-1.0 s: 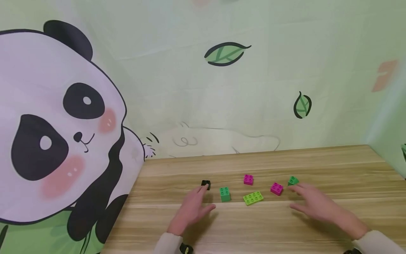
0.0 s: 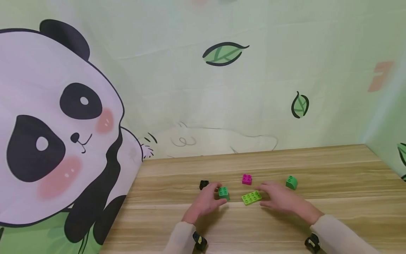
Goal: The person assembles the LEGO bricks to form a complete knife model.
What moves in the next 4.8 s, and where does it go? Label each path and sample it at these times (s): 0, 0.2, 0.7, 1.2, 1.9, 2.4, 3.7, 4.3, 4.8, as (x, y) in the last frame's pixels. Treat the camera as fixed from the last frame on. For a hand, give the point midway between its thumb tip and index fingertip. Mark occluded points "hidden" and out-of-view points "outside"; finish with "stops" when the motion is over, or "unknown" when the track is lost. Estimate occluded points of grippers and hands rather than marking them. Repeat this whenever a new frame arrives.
green LEGO brick: (224, 194) (224, 194) (224, 194) (224, 194) (232, 201) (239, 204) (244, 209) stops
lime green LEGO plate: (252, 198) (252, 198) (252, 198) (252, 199) (256, 199) (258, 197) (247, 201) (244, 201) (243, 201)
left hand: (221, 187) (221, 188) (221, 188) (220, 188) (226, 197) (234, 201) stops
right hand: (251, 191) (248, 191) (245, 192) (245, 192) (247, 192) (250, 191) (240, 196) (236, 196) (237, 197)

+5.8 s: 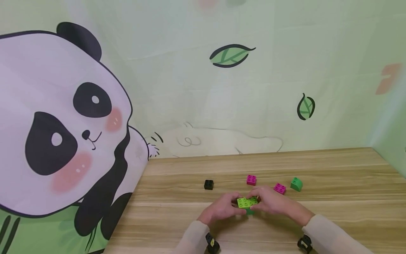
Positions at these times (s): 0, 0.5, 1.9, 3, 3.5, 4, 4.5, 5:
magenta square LEGO brick: (280, 189) (280, 189) (280, 189) (280, 190) (279, 190) (278, 193) (276, 193) (272, 193)
right hand: (242, 198) (242, 198) (260, 187) (270, 186) (269, 186) (269, 189) (267, 188) (262, 188)

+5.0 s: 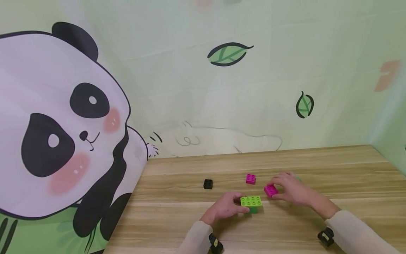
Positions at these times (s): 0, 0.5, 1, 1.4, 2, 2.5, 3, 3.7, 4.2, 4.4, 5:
magenta square LEGO brick: (271, 191) (264, 193) (256, 197) (253, 199) stops
right hand: (262, 187) (255, 190) (247, 194) stops

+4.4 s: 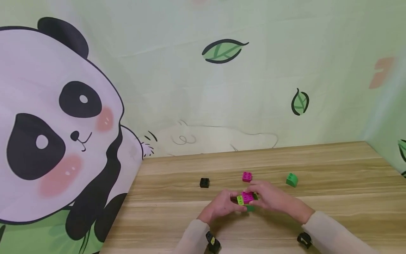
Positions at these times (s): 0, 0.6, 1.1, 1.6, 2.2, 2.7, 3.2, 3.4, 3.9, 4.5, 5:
magenta square LEGO brick: (247, 176) (247, 176) (247, 176) (247, 176) (247, 176) (247, 177) (249, 180) (249, 180) (250, 180) (250, 190) (247, 194)
right hand: (241, 193) (241, 193) (241, 191) (245, 177) (241, 171) (239, 172) (241, 175) (241, 175) (242, 176) (241, 186) (239, 189)

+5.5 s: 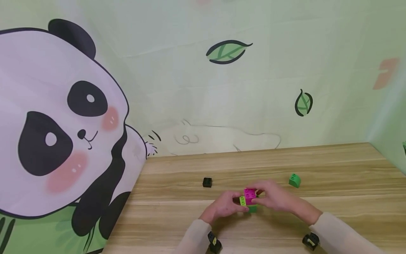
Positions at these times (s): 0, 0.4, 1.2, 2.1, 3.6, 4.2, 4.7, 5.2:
black LEGO brick: (207, 182) (207, 182) (207, 182) (207, 182) (208, 183) (210, 186) (220, 190) (234, 188)
left hand: (243, 200) (243, 200) (243, 200) (243, 201) (209, 177) (209, 182) (219, 186) (231, 184)

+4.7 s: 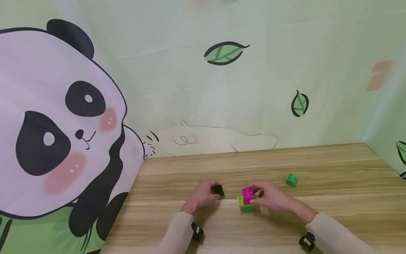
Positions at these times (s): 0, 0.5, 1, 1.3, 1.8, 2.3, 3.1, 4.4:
black LEGO brick: (218, 190) (232, 188) (237, 186) (241, 188) (246, 190) stops
left hand: (217, 186) (229, 184) (234, 182) (238, 183) (242, 185) (243, 185) stops

